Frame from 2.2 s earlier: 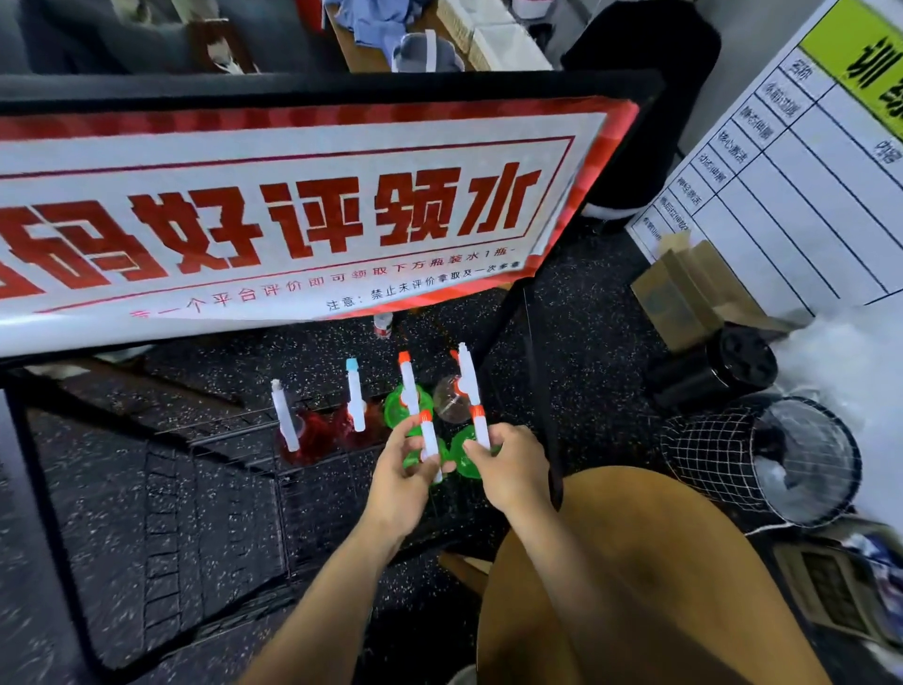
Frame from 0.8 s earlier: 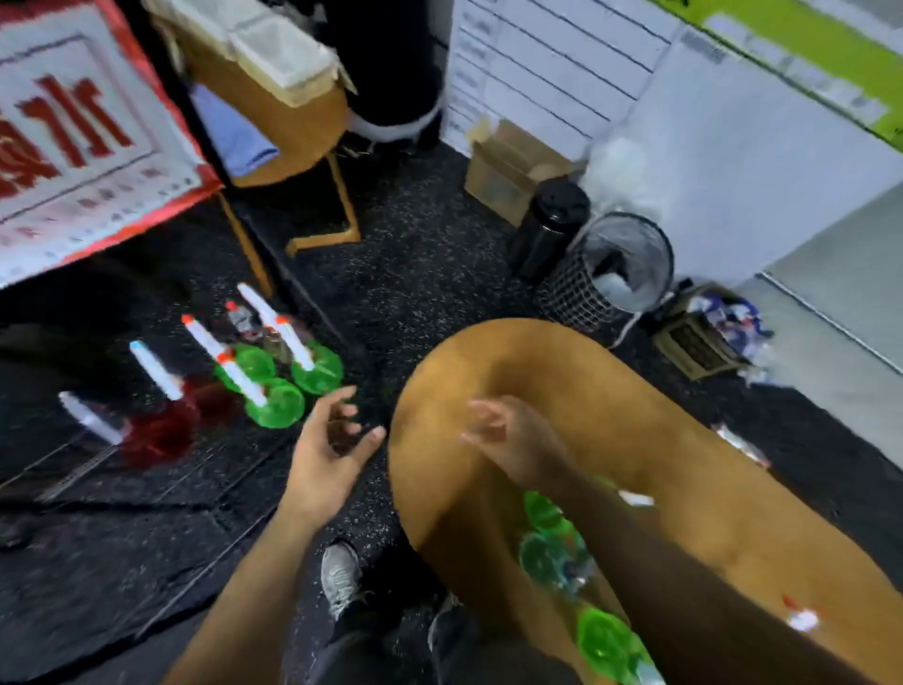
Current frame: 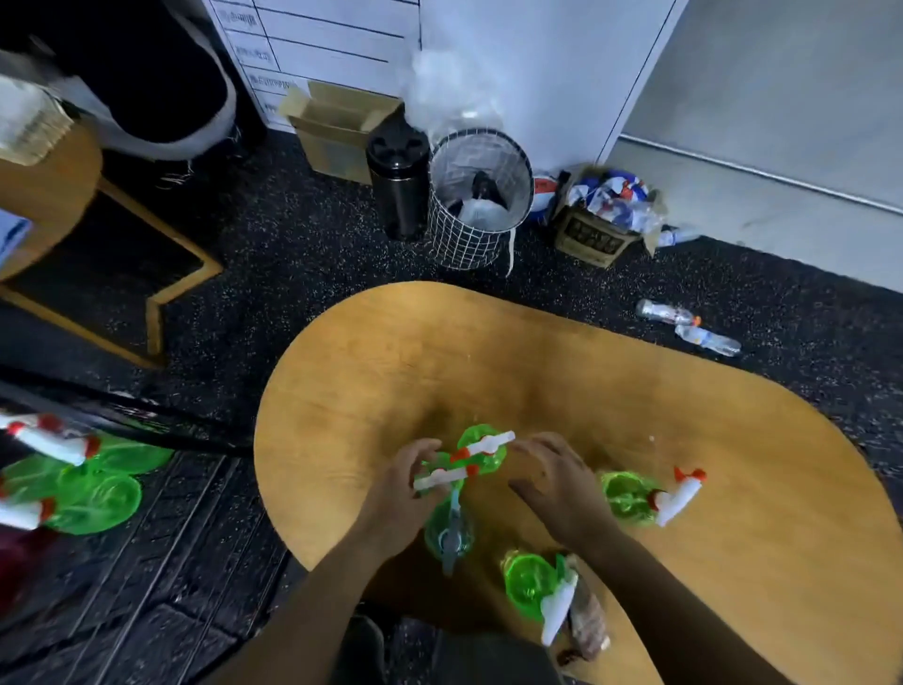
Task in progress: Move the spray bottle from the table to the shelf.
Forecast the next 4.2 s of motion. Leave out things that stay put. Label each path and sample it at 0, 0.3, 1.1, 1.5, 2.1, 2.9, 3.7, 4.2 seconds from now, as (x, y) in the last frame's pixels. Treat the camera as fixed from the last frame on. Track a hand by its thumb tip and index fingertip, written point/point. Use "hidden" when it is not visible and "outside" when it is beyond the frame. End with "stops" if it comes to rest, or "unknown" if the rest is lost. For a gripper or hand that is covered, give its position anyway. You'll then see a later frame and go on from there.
green spray bottle with orange nozzle: (440, 475) (442, 474) (374, 465) (198, 540) outside (26, 604) (29, 608) (44, 602)
green spray bottle with orange nozzle: (483, 448) (479, 456) (456, 450) (340, 470) (168, 535) (154, 517) (127, 525) (120, 528)
left hand: (444, 485)/(441, 445) (450, 478)/(452, 444) (369, 469)/(353, 429) (169, 544)/(133, 507) outside outside outside outside
right hand: (510, 482)/(512, 445) (496, 464)/(484, 428) (441, 431)/(451, 421) (236, 494)/(250, 498) outside outside outside outside

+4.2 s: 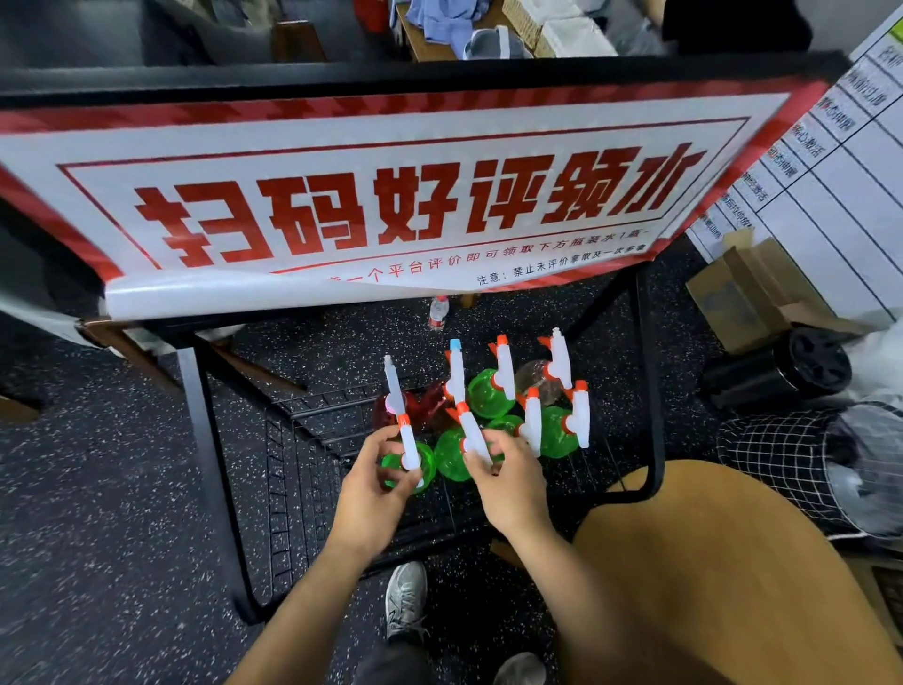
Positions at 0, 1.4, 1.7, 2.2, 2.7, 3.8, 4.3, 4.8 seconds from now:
teal spray bottle with grey trigger: outside outside outside outside outside (538, 578) (346, 490) (343, 414)
green spray bottle with green trigger: outside outside outside outside outside (601, 613) (406, 557) (375, 522)
left hand: (417, 473)/(406, 434) (630, 573)/(642, 530) outside outside outside (569, 615)/(571, 552) (346, 507)/(333, 461) (335, 417)/(326, 379)
right hand: (471, 450)/(474, 435) (736, 616)/(751, 582) outside outside outside (652, 649)/(647, 647) (404, 574)/(406, 563) (363, 535)/(366, 522)

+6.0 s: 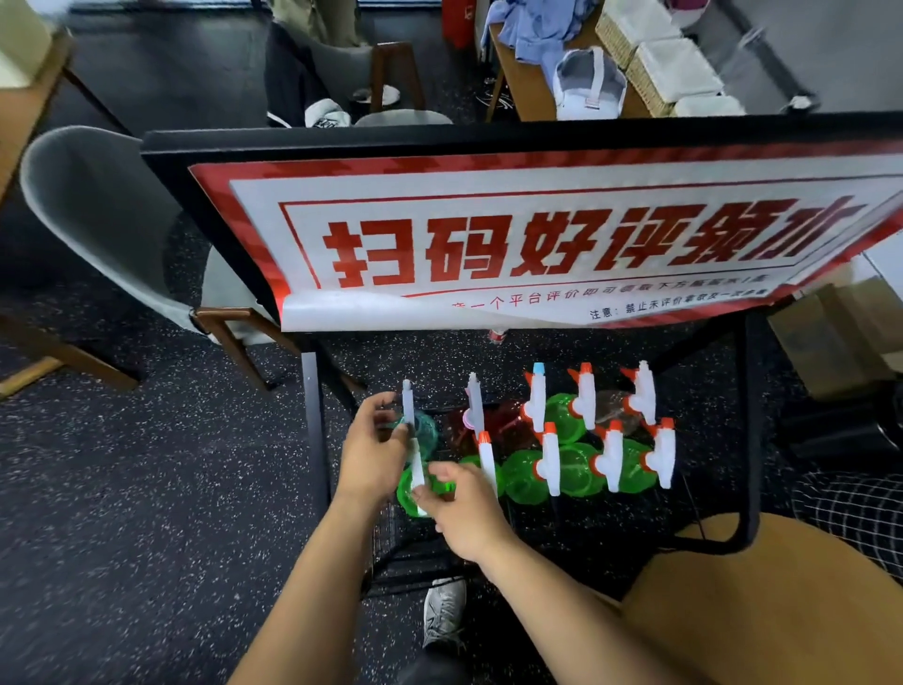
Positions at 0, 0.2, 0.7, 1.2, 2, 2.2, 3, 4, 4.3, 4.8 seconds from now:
yellow-green spray bottle with orange trigger: outside outside outside outside outside outside outside (509, 531) stops
left hand: (402, 422)/(395, 395) (424, 429)/(419, 393) (718, 649)/(744, 602) outside outside outside outside/(750, 670) (475, 569)/(469, 542) (484, 528)/(476, 501) (494, 482)/(469, 451)
right hand: (412, 487)/(426, 467) (441, 513)/(448, 484) outside outside outside outside outside (514, 533)/(529, 539) (538, 511)/(548, 506) (546, 471)/(554, 452)

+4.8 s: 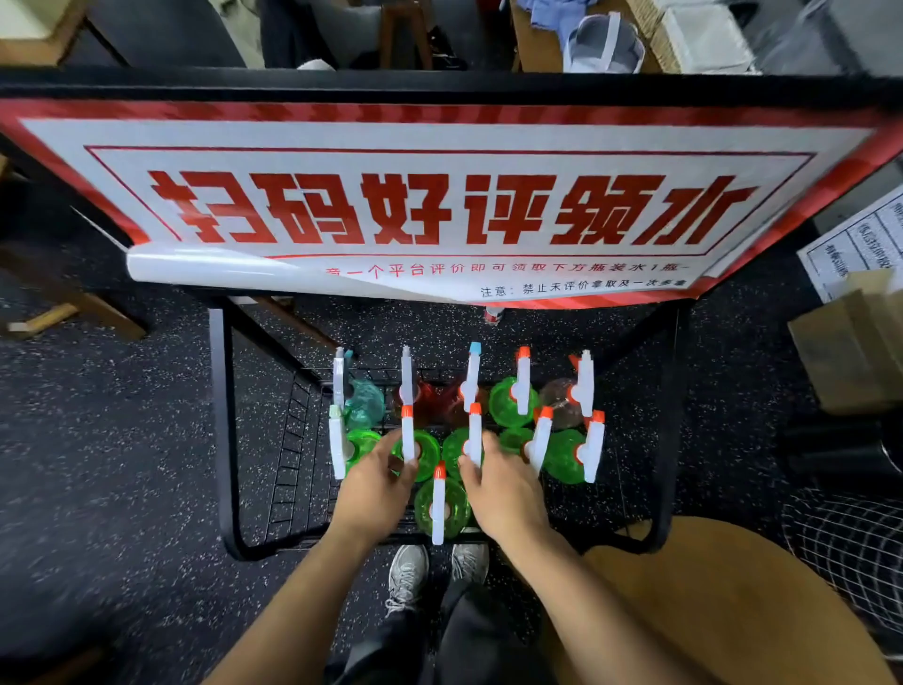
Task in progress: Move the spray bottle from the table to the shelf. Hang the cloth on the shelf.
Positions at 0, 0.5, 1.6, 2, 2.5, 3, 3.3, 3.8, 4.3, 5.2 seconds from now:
left hand: (413, 454)/(398, 422) (411, 458)/(393, 420) (422, 388)/(415, 365) (414, 422)/(406, 391) (426, 461)/(422, 425) (525, 586)/(537, 540) outside/(605, 672) outside outside unknown
right hand: (465, 449)/(482, 432) (467, 456)/(481, 439) (461, 373)/(481, 366) (550, 386)/(580, 359) (547, 404)/(566, 374) (560, 622)/(582, 586) outside outside outside unknown

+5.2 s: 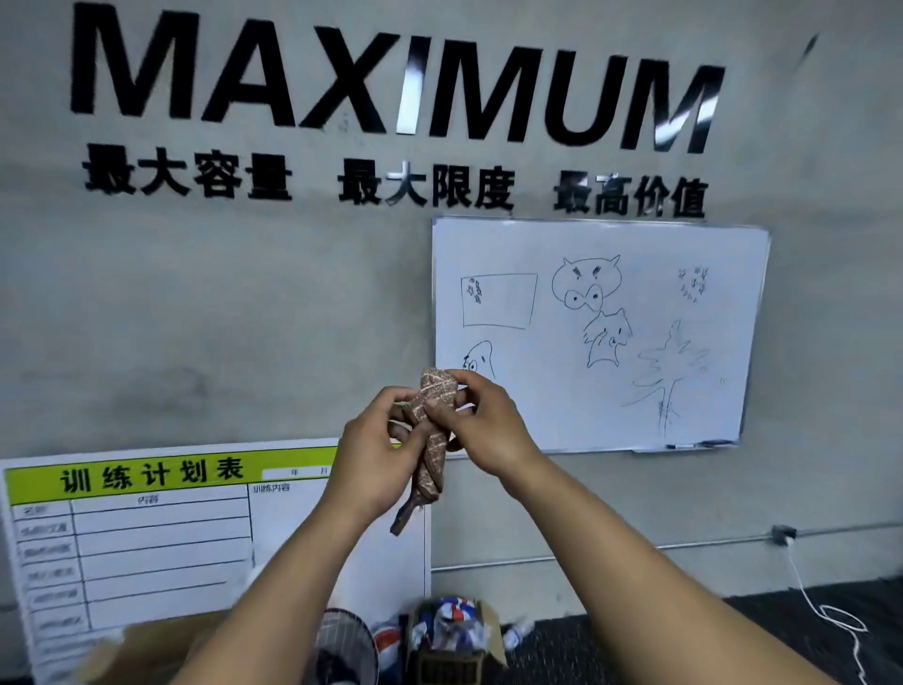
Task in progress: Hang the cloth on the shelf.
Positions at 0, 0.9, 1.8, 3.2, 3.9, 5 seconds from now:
brown striped cloth: (432, 431) (411, 412) (361, 413) (373, 415) (372, 435) (357, 515)
left hand: (425, 423)/(423, 401) (400, 357)/(415, 370) (349, 352)/(342, 361) (343, 419)/(305, 384) (346, 418)/(360, 401) (356, 454)/(356, 456)
right hand: (431, 406)/(432, 381) (419, 355)/(412, 357) (372, 391)/(374, 383) (387, 403)/(378, 397) (387, 443)/(385, 405) (364, 498)/(354, 497)

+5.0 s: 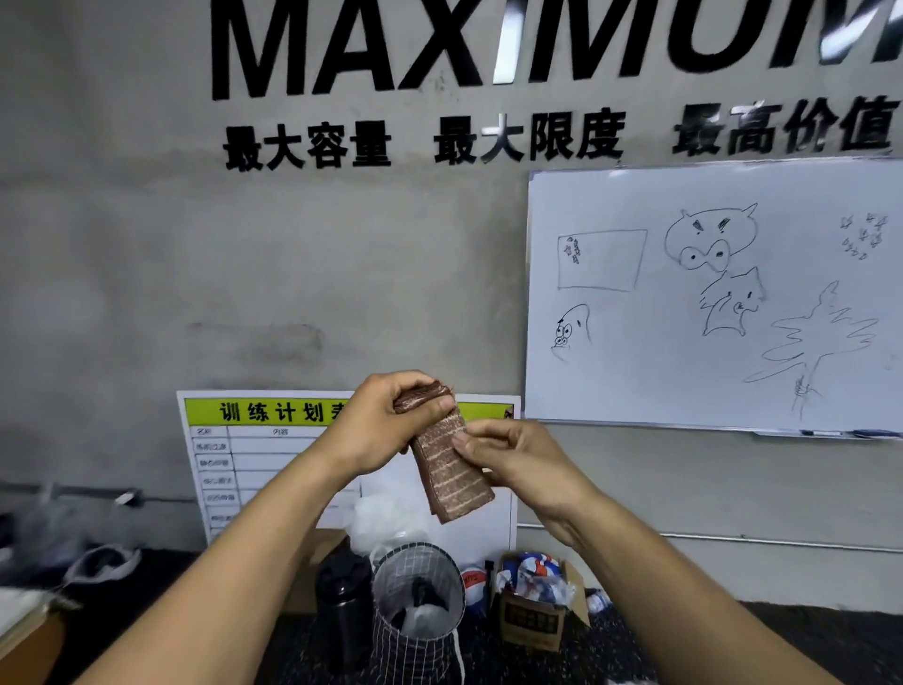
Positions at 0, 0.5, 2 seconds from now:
brown striped cloth: (447, 455) (269, 680) outside
left hand: (448, 401)/(447, 403) outside/(252, 637) outside
right hand: (454, 442)/(445, 440) (279, 662)/(286, 640) outside

